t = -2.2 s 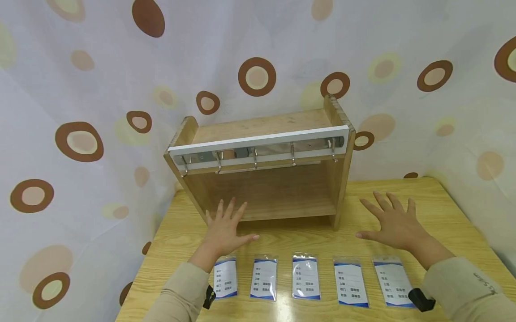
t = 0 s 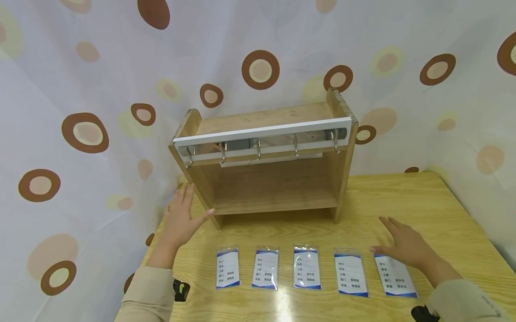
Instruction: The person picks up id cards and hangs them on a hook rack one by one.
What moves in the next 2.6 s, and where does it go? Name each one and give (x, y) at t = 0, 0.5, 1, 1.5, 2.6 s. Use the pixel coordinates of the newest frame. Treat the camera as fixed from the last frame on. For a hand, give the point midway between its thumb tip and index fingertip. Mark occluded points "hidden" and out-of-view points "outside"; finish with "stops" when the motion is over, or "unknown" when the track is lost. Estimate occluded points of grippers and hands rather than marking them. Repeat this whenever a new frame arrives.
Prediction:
left hand: (211, 195) (198, 183) (190, 171) (186, 158) (184, 145)
right hand: (376, 230) (382, 238) (390, 246) (393, 248) (392, 253)

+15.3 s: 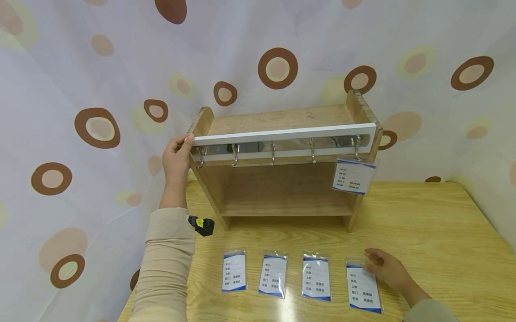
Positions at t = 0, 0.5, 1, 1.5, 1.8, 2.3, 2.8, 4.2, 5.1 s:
white and blue ID card in clear sleeve: (364, 286) (364, 286) (363, 287) (362, 286) (363, 281) (361, 273) (359, 268) (339, 242) (329, 216)
right hand: (366, 255) (366, 262) (365, 266) (365, 265) (366, 259) (365, 249) (362, 243) (347, 220) (341, 197)

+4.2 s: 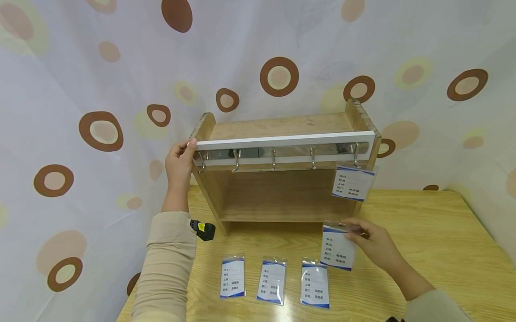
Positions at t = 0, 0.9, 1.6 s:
white and blue ID card in clear sleeve: (338, 247) (329, 221) (321, 203)
right hand: (346, 226) (340, 202) (334, 184)

